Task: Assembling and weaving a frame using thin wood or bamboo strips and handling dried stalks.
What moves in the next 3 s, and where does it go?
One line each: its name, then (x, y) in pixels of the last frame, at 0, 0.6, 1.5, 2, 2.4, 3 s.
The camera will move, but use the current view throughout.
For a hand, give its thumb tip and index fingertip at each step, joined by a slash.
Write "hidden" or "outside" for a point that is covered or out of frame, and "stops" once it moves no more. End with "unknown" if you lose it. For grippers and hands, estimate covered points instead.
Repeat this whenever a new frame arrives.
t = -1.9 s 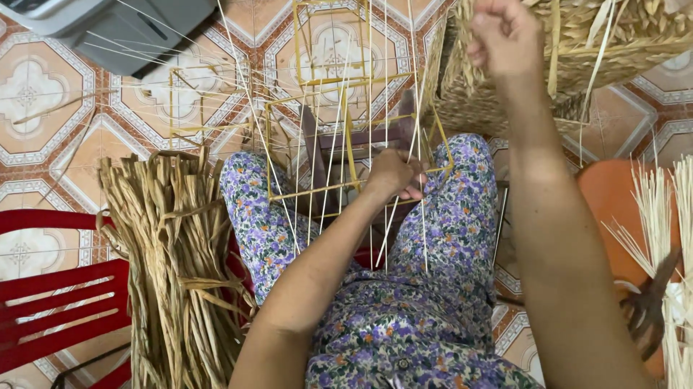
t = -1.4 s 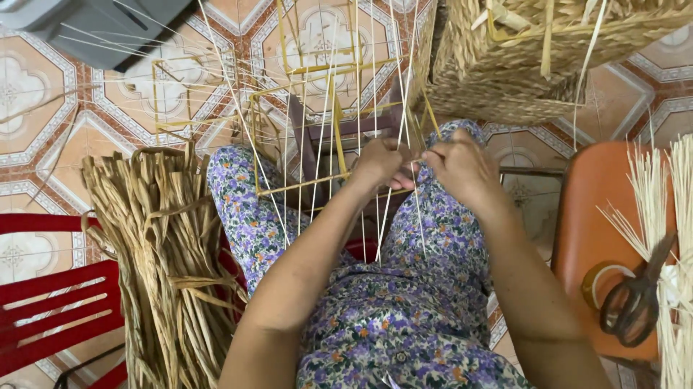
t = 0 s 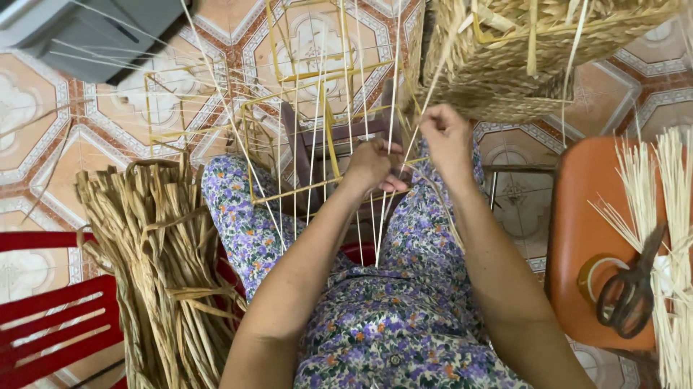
long thin bamboo strip: (417, 132) (362, 110) (280, 100) (335, 128) (155, 82) hidden
left hand: (398, 162)/(399, 152) (386, 131)/(386, 107) (315, 120)/(312, 94) (339, 129)/(346, 104) (211, 120)/(208, 92) outside
right hand: (426, 119)/(426, 118) (421, 192)/(418, 187) outside (561, 151)/(548, 138) unknown

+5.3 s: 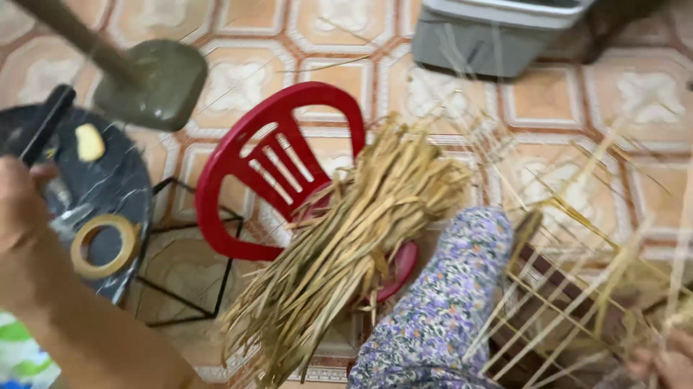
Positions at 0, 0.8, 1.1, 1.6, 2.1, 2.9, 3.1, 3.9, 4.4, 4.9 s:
black-handled knife: (45, 128) hidden hidden hidden outside outside outside outside outside outside
long thin bamboo strip: hidden (663, 354) outside outside outside outside outside outside outside outside
left hand: (15, 168)/(53, 175) outside outside outside outside outside outside outside outside outside

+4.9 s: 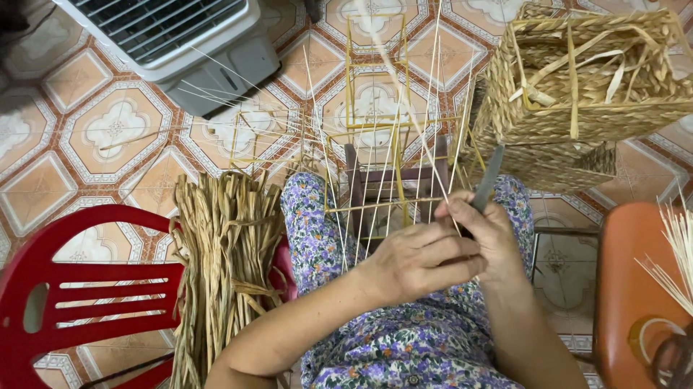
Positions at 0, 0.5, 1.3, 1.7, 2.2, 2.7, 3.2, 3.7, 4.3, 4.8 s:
black-handled knife: (480, 200) (505, 283) (496, 237) (481, 236) (477, 236) (471, 234) (470, 230) (504, 219) (521, 229) (550, 280)
long thin bamboo strip: (417, 128) (389, 173) (466, 207) (455, 228) (453, 232) (449, 232) (450, 236) (461, 250) (487, 233) (430, 121)
left hand: (462, 264)/(476, 257) (367, 137)/(376, 124) (457, 194)/(467, 174) (452, 198)/(458, 177) (451, 200)/(457, 179) (449, 202)/(453, 180) (449, 197)/(449, 181) (463, 195)/(474, 182) (466, 156)/(468, 147) outside/(323, 6)
right hand: (461, 203)/(448, 211) (483, 289)/(485, 296) (505, 229)/(492, 181) (486, 223)/(472, 187) (481, 225)/(469, 190) (478, 223)/(467, 190) (476, 215)/(466, 184) (503, 191)/(486, 160) (493, 191)/(473, 167) (517, 253)/(503, 240)

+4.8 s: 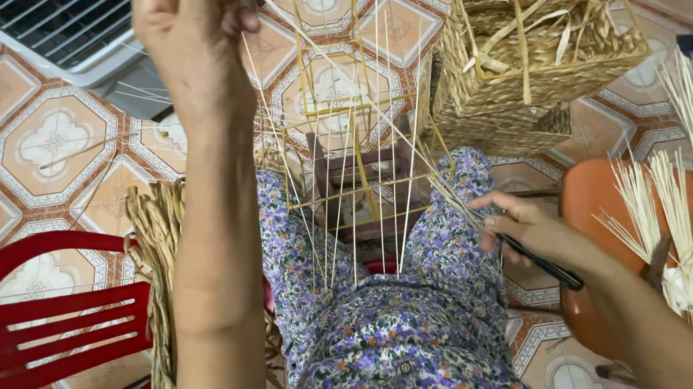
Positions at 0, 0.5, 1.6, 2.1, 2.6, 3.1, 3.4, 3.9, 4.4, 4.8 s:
yellow wire basket frame with thin ribs: (352, 124) (352, 124) (352, 124) (352, 124) (352, 124) (352, 124) (352, 124) (320, 151) stops
black-handled knife: (514, 246) (573, 297) outside outside outside outside hidden hidden hidden hidden
long thin bamboo strip: (368, 103) (349, 24) (557, 171) (523, 176) outside (637, 191) (546, 184) (425, 174) (416, 191) (400, 194)
short tan binding strip: (449, 197) (449, 197) (449, 197) (449, 197) (449, 197) (449, 197) (449, 197) (449, 197) (398, 212) (389, 212)
left hand: outside outside (513, 309)/(524, 305) (483, 321)/(506, 319) (444, 279)/(466, 275) (417, 258)/(437, 248) (369, 191)/(373, 172) (374, 185)/(372, 176) (370, 184)/(372, 172) (376, 189)/(375, 187)
right hand: (483, 223)/(468, 211) (549, 265)/(543, 252) (583, 220)/(563, 206) (507, 225)/(494, 221) outside outside (636, 234)/(630, 231) (430, 207)/(424, 198) (415, 235)/(414, 232) (401, 238)/(400, 244)

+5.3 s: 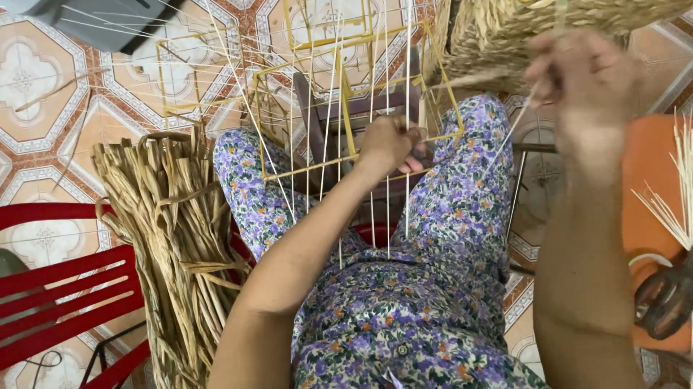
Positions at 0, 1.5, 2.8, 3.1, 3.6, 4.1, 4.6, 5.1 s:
long thin bamboo strip: (531, 97) (428, 143) stops
short tan binding strip: (422, 113) (420, 116) (451, 135) (452, 136) (446, 86) (450, 137) (441, 94) (456, 136)
left hand: (421, 132)/(421, 135) (420, 127)/(421, 127) (425, 118)/(426, 120) (422, 113)/(424, 116) (431, 123)/(424, 120) (427, 133)/(431, 125) (435, 122)/(431, 125) (410, 126)/(423, 127)
right hand: (553, 45)/(531, 55) (442, 109)/(439, 108) (457, 140)/(452, 155) (455, 132)/(449, 145) (471, 123)/(455, 128) (455, 144)/(450, 146) (458, 141)/(455, 134) (457, 144)/(458, 140)

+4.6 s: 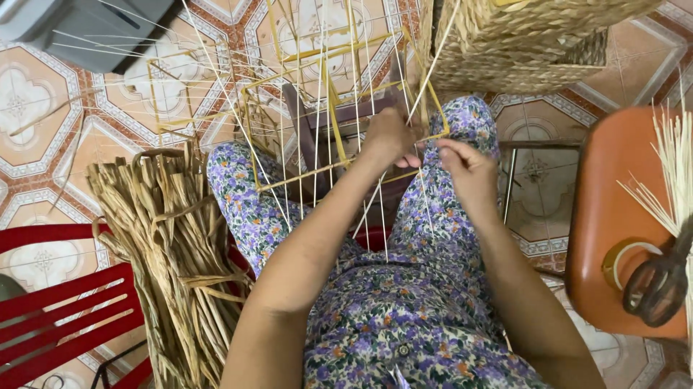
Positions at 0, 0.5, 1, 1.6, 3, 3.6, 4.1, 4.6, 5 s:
yellow wire basket frame with thin ribs: (330, 97) (336, 94) (335, 94) (336, 85) (338, 84) (332, 99) stops
long thin bamboo strip: (416, 146) (418, 145) (419, 148) (398, 150) (405, 157) (412, 157) (413, 156) (410, 155) (409, 151)
flat pale bamboo strip: hidden hidden hidden hidden outside (590, 130) (446, 88) (425, 113) (425, 127)
short tan binding strip: (424, 103) (439, 142) (459, 141) (418, 106) (422, 102) hidden hidden hidden hidden
left hand: (422, 129)/(418, 131) (397, 134)/(410, 134) (418, 146)/(410, 117) (416, 128)/(415, 132) (420, 122)/(420, 121) (419, 126)/(423, 122) (419, 127)/(421, 125) (423, 123)/(418, 125) (414, 125)/(416, 122)
right hand: (446, 147)/(442, 140) (445, 149)/(445, 145) (460, 132)/(444, 133) (651, 131)/(639, 124) outside unknown

